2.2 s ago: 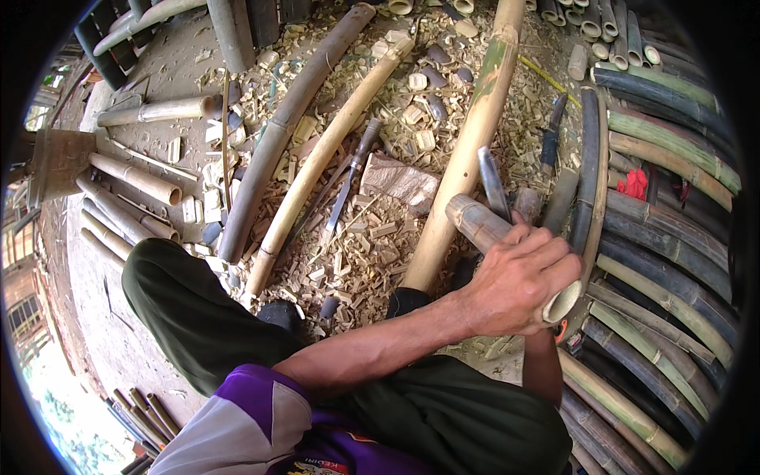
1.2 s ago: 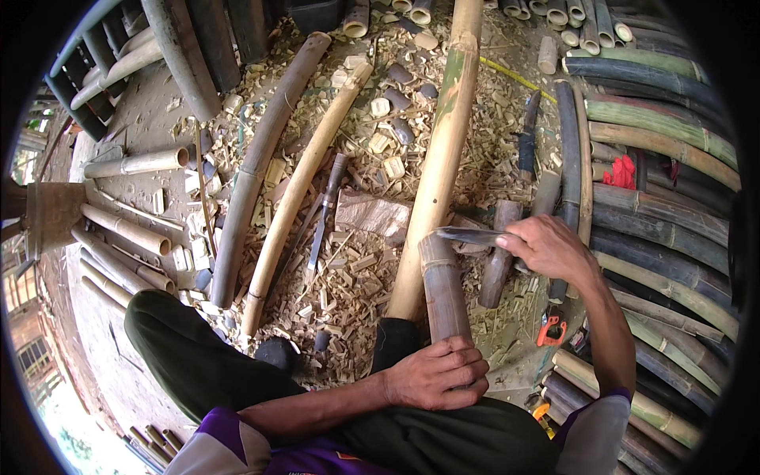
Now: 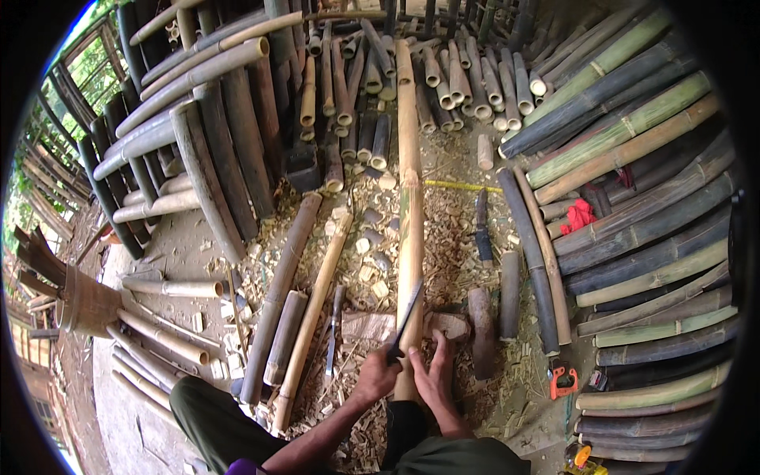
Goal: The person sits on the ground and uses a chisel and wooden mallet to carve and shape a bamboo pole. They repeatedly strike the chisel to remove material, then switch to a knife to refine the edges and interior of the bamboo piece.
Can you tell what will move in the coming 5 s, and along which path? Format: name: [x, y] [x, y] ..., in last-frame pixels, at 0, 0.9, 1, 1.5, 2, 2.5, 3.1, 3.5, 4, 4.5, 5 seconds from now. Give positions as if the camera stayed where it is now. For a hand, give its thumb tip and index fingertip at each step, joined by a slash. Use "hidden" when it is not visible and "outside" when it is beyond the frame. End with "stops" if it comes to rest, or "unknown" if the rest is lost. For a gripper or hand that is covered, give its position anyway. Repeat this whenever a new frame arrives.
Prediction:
long knife with black wrapped handle: [403, 328] [355, 312] [355, 311] [354, 282] [383, 307] [381, 313] [302, 161] [336, 231] [381, 303] [378, 308] [374, 309]
wooden club mallet: [482, 331] [482, 331] [482, 331] [482, 331] [498, 328] [483, 337] [477, 363] [482, 366] [478, 374] [475, 366] [430, 306]
long pale bamboo pole with green patch: [411, 226] [411, 226] [411, 225] [406, 247] stops
left hand: [397, 364]/[394, 349] [359, 340]/[356, 350] [359, 336]/[357, 348] [356, 310]/[349, 312] [373, 308]/[346, 307] [369, 310]/[353, 319] [293, 154]/[305, 156] [328, 252]/[331, 259] [374, 303]/[345, 303] [372, 314]/[344, 308] [372, 315]/[343, 307]
right hand: [411, 351]/[433, 333] [395, 368]/[405, 359] [393, 370]/[405, 357] [469, 352]/[496, 336] [499, 350]/[491, 347] [484, 375]/[479, 364] [476, 393]/[470, 389] [478, 395]/[475, 384] [477, 400]/[472, 392] [473, 397]/[476, 379] [450, 339]/[458, 310]

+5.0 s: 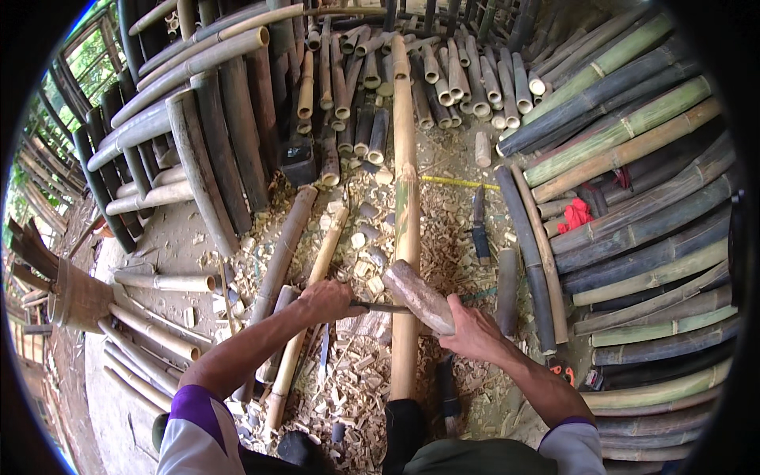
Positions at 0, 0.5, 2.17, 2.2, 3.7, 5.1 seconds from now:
long knife with black wrapped handle: [369, 306] [383, 307] [371, 313] [369, 313] [364, 348] [367, 345]
wooden club mallet: [427, 303] [473, 213] [431, 257] [435, 239] [430, 356] [431, 387]
left hand: [367, 312]/[337, 304] [367, 316]/[338, 307] [362, 324]/[341, 317] [360, 324]/[340, 319] [336, 344]/[337, 348] [339, 342]/[339, 342]
right hand: [447, 337]/[456, 308] [458, 284]/[478, 243] [456, 304]/[456, 269] [461, 296]/[462, 261] [468, 336]/[456, 331] [452, 355]/[445, 355]

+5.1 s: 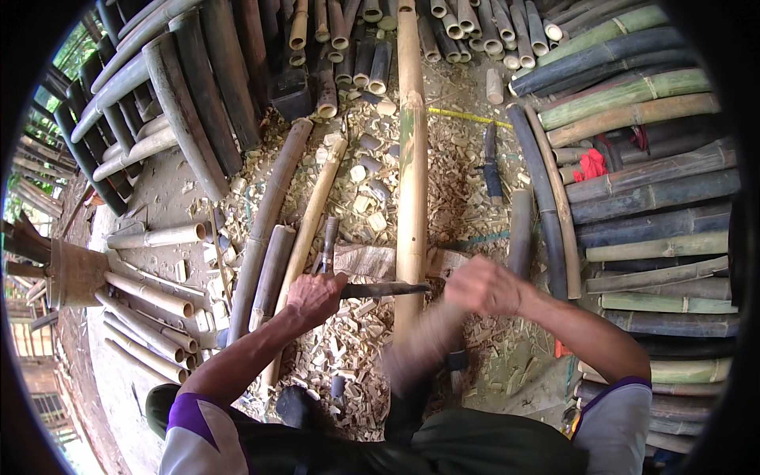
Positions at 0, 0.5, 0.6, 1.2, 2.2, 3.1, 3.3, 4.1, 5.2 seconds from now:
long knife with black wrapped handle: [362, 290] [356, 293] [362, 290] [359, 287] [352, 282] [380, 248] [372, 253] [373, 250] [362, 248]
wooden club mallet: [432, 336] [410, 356] [434, 349] [428, 346] [420, 292] [491, 245] [488, 246] [480, 238] [424, 237]
left hand: [331, 288]/[332, 288] [329, 287]/[327, 289] [328, 288]/[329, 290] [328, 286]/[328, 287] [325, 286]/[330, 281] [364, 252]/[346, 250] [359, 265]/[344, 263] [360, 259]/[342, 252] [363, 260]/[335, 252]
right hand: [455, 301]/[447, 301] [454, 308]/[443, 304] [453, 302]/[446, 298] [451, 298]/[443, 288] [466, 289]/[450, 272] [489, 297]/[497, 268] [488, 299]/[494, 267] [482, 292]/[486, 257] [446, 281]/[458, 256]

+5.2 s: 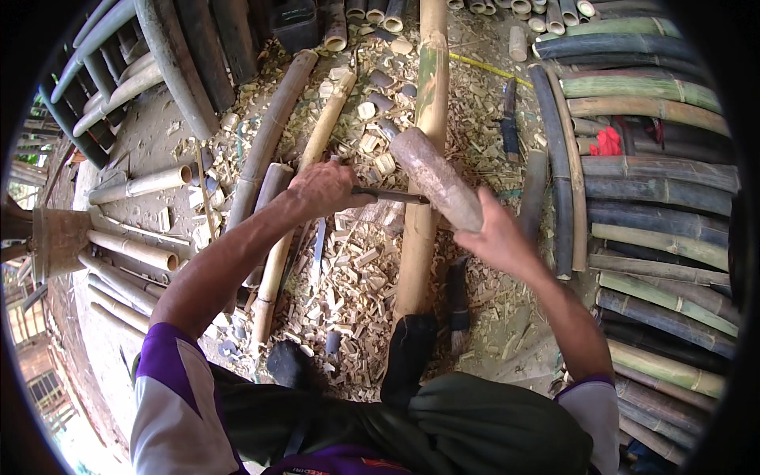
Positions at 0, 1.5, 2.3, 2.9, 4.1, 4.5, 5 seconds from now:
long knife with black wrapped handle: [369, 192] [373, 198] [373, 204] [359, 219] [353, 233] [356, 229] [355, 224]
wooden club mallet: [443, 186] [446, 151] [499, 179] [506, 201] [409, 276] [412, 314] [408, 267]
left hand: [370, 205]/[337, 195] [366, 212]/[332, 203] [353, 214]/[344, 197] [342, 223]/[329, 220] [323, 229]/[326, 224] [321, 226]/[325, 220] [332, 222]/[331, 220]
right hand: [463, 237]/[477, 212] [446, 222]/[461, 190] [492, 231]/[498, 201] [499, 241]/[492, 232] [455, 253]/[445, 246] [451, 257]/[438, 239] [458, 253]/[442, 234]

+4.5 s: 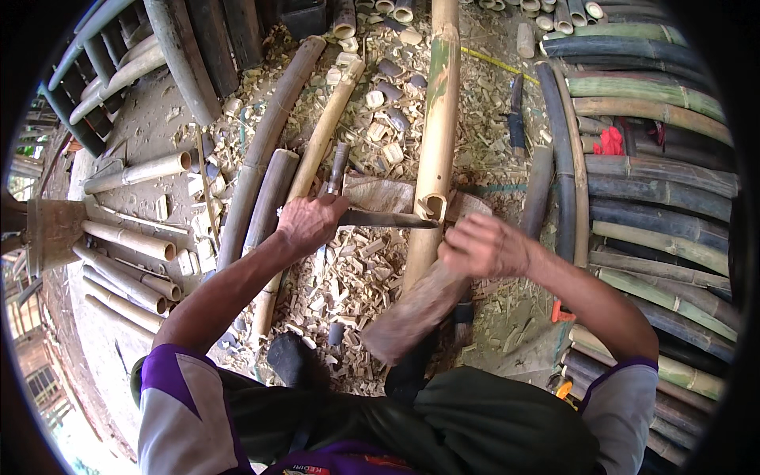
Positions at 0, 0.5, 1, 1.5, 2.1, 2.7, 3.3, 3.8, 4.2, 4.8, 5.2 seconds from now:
long knife with black wrapped handle: [365, 218] [364, 213] [379, 225] [382, 227] [386, 222] [381, 218] [394, 193] [394, 195] [394, 199] [367, 191] [366, 193]
wooden club mallet: [420, 306] [417, 259] [410, 299] [437, 296] [444, 297] [445, 265] [532, 186] [495, 230] [498, 235] [459, 198] [433, 189]
left hand: [328, 214]/[333, 209] [340, 211]/[339, 209] [365, 224]/[350, 221] [353, 216]/[347, 219] [348, 218]/[346, 213] [347, 219]/[345, 213] [385, 200]/[361, 195] [384, 202]/[352, 198] [383, 210]/[354, 203] [355, 201]/[334, 190] [359, 202]/[329, 195]
right hand: [461, 250]/[450, 232] [468, 246]/[453, 227] [464, 306]/[447, 271] [489, 257]/[474, 237] [484, 237]/[472, 225] [492, 238]/[478, 214] [524, 240]/[533, 211] [503, 266]/[516, 236] [504, 275]/[509, 242] [470, 250]/[487, 215] [453, 234]/[467, 207]

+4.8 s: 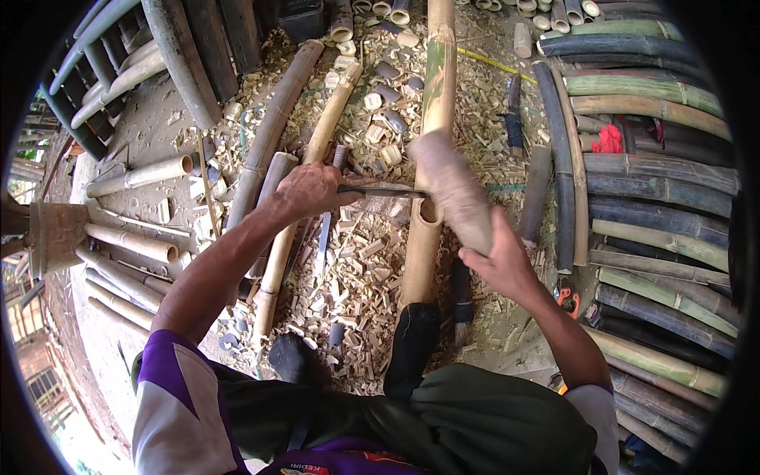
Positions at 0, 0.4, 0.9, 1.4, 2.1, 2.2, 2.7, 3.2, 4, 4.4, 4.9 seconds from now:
long knife with black wrapped handle: [367, 191] [366, 193] [359, 241] [358, 210] [368, 122] stops
wooden club mallet: [457, 197] [431, 188] [433, 181] [432, 226] [507, 220] stops
carving knife with curved tip: [462, 299] [462, 299] [462, 299] [462, 299] [462, 299] [462, 299] [462, 297] [475, 306] [460, 257] [471, 208] [446, 188]
left hand: [355, 201]/[334, 190] [358, 202]/[329, 196] [349, 232]/[333, 221] [332, 219]/[329, 208] [365, 143]/[356, 129] [368, 145]/[358, 130] [372, 177]/[360, 148] [372, 183]/[364, 160] [472, 308]/[521, 278] [491, 242]/[528, 205] [488, 213]/[465, 142]
right hand: [469, 249]/[485, 214] [452, 233]/[466, 206] [456, 234]/[461, 192] [472, 236]/[462, 204] [492, 243]/[519, 234] [492, 242]/[521, 231] [452, 296]/[469, 277] [465, 287]/[468, 279] [460, 270]/[456, 263] [478, 224]/[480, 209] [467, 193]/[461, 186]

